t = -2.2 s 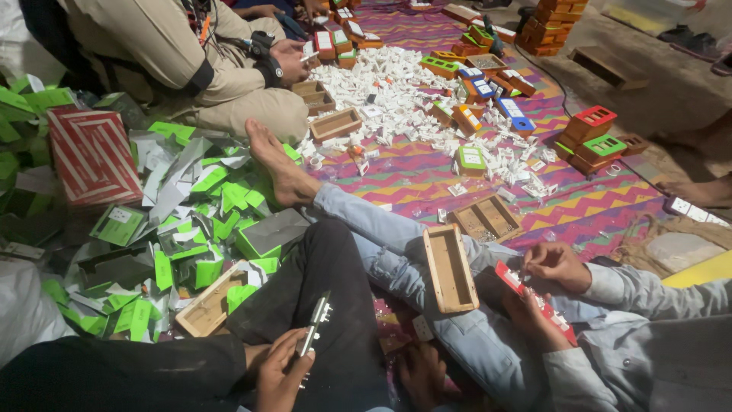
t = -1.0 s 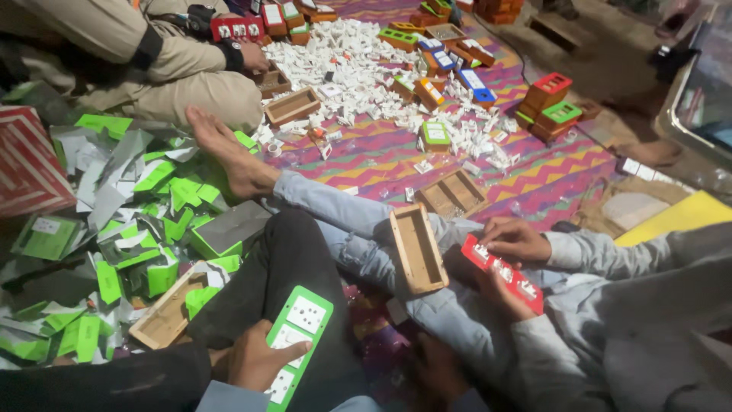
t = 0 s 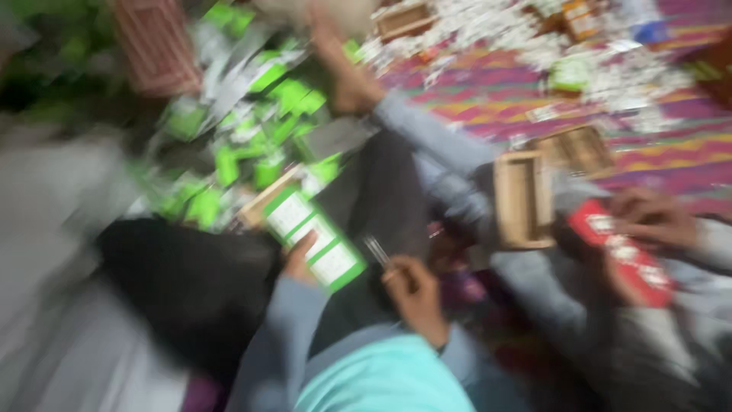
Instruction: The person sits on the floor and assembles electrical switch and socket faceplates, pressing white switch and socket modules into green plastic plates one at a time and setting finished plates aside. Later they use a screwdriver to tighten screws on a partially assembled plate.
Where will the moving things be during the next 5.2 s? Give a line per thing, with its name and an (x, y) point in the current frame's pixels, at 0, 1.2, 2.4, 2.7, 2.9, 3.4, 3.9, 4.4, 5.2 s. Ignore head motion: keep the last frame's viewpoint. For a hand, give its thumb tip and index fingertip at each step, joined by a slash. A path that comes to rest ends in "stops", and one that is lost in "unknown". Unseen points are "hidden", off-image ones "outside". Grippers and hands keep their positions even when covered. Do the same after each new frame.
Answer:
green faceplate with white sockets: (313, 239) (341, 236) (365, 235) (371, 237) stops
small screwdriver: (383, 259) (382, 258) (404, 261) (406, 264) (401, 263) (403, 262) stops
left hand: (316, 234)/(316, 223) (356, 243)/(350, 224) (372, 247)/(366, 234) (376, 246)/(367, 239) (373, 248)/(367, 235) (375, 248)/(366, 238) (377, 246)/(368, 243) stops
right hand: (388, 274)/(389, 265) (389, 272)/(387, 257) (408, 269)/(417, 263) (407, 270)/(416, 261) (405, 268)/(410, 260) (407, 274)/(410, 262) (405, 271)/(410, 260) (407, 269)/(415, 261) (407, 273)/(418, 255)

